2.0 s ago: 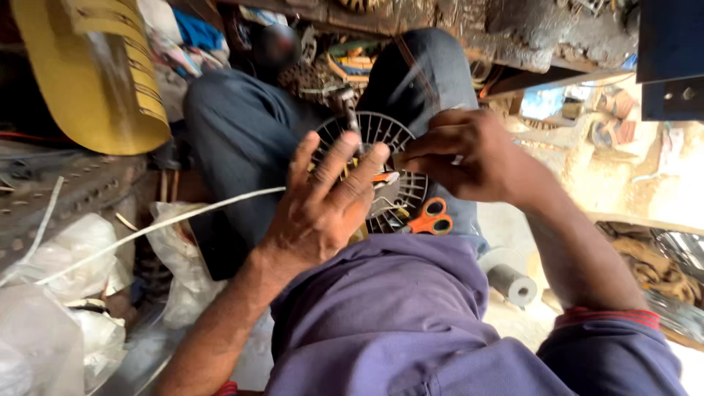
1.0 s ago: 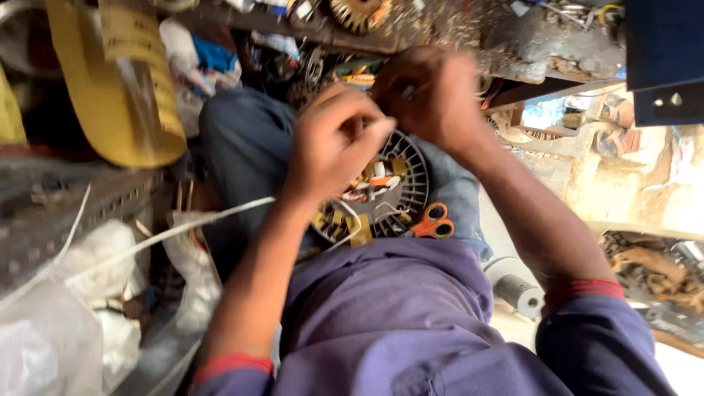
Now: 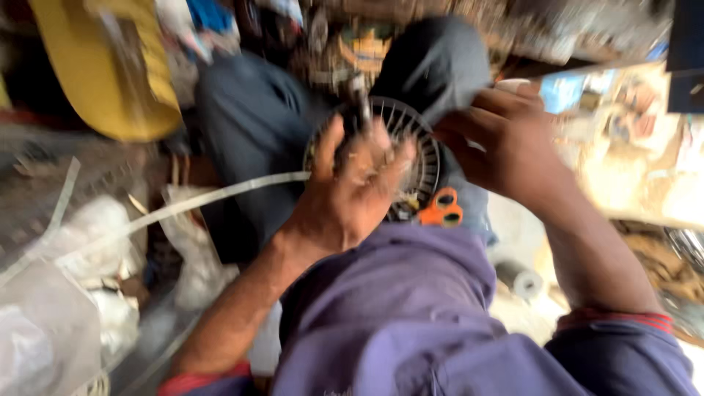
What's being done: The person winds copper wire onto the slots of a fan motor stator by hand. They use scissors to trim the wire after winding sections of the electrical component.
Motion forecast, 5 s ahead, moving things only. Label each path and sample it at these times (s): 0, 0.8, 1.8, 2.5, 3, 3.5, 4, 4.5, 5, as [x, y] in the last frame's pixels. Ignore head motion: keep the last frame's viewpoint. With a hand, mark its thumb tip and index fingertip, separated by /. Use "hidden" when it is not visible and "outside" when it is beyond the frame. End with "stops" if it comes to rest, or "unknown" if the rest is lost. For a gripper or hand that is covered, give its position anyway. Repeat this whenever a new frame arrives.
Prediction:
copper winding wire: [427, 82] hidden [393, 83] [396, 98] [426, 78] [424, 72] [422, 65] [407, 93] [439, 79]
fan motor stator with shaft: [368, 167] [378, 172] [375, 162] [378, 167] [368, 165] [382, 163] stops
left hand: [387, 176]/[397, 153] [371, 126]/[371, 117] [369, 148]/[372, 140] [370, 130]/[376, 118] [392, 139]/[390, 132] [386, 102]/[370, 101] [387, 188]/[396, 171] [369, 141]/[374, 136] [381, 189]/[396, 177]
right hand: [431, 166]/[425, 154] [395, 82]/[395, 78] [404, 198]/[411, 198] [434, 218]/[420, 210] [403, 167]/[409, 165] [404, 81]/[410, 75] [425, 154]/[419, 149] [420, 215]/[420, 210] [429, 168]/[424, 162]

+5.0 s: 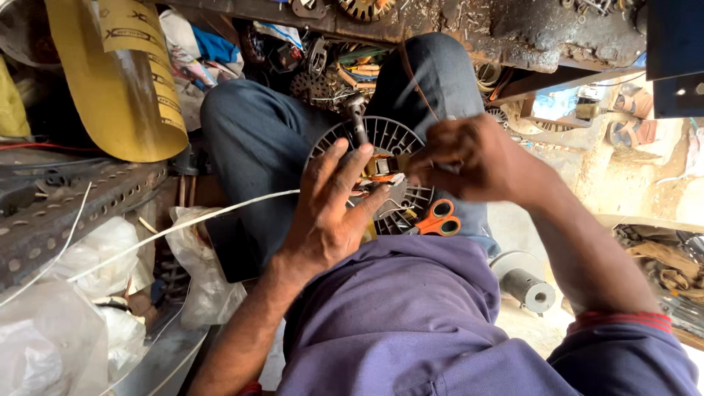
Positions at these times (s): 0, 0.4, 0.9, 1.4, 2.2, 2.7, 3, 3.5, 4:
copper winding wire: [420, 92] [422, 101] [425, 113] [392, 96] [394, 101] hidden hidden hidden hidden
left hand: [371, 199]/[384, 187] [387, 128]/[361, 129] [379, 205]/[388, 192] [355, 158]/[358, 150] [366, 154]/[370, 148] [401, 137]/[383, 130] [391, 198]/[393, 183] [367, 140]/[367, 135] [380, 147]/[379, 137]
right hand: [416, 178]/[410, 171] [382, 88]/[391, 79] [425, 214]/[408, 196] [420, 240]/[405, 219] [415, 226]/[418, 222] [399, 103]/[399, 106] [440, 167]/[456, 168] [423, 224]/[414, 218] [379, 164]/[405, 141]

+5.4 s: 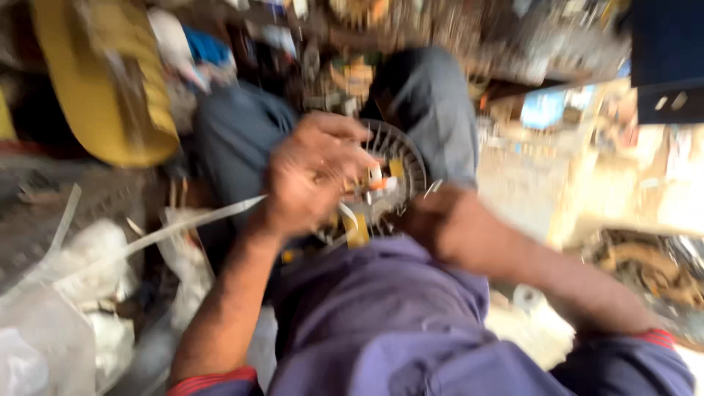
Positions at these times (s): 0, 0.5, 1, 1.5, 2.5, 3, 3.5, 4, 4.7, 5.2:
copper winding wire: hidden [389, 66] [387, 85] [385, 104] hidden hidden [397, 98] hidden hidden hidden
left hand: [352, 170]/[361, 166] [368, 189]/[373, 181] [376, 197]/[377, 185] [353, 149]/[360, 141] [376, 191]/[378, 178] [378, 192]/[381, 169] [356, 149]/[362, 140] [370, 159]/[372, 149] [360, 144]/[363, 135] [376, 156]/[375, 145]
right hand: [418, 238]/[406, 224] [374, 124]/[373, 117] [431, 158]/[436, 152] [417, 230]/[400, 217] [377, 123]/[378, 116] [428, 161]/[430, 154] [423, 236]/[413, 222] [384, 189]/[373, 183] [413, 227]/[407, 217] [381, 176]/[407, 172]

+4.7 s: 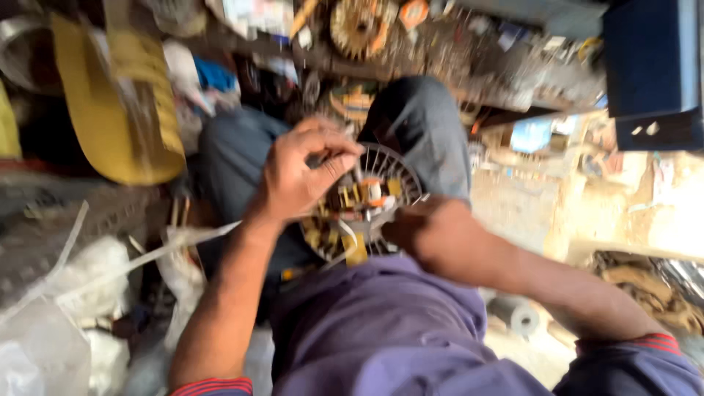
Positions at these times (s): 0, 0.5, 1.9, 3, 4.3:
copper winding wire: hidden hidden [390, 70] [427, 89] [401, 131]
fan motor stator with shaft: [363, 196] [353, 194] [375, 185] stops
left hand: [352, 159]/[354, 151] [367, 171]/[366, 160] [368, 185]/[365, 172] [378, 208]/[377, 199] [371, 205]/[366, 178]
right hand: [401, 238]/[396, 228] [372, 190]/[396, 186] [369, 123]/[374, 118] [426, 148]/[426, 142] [415, 249]/[411, 238]

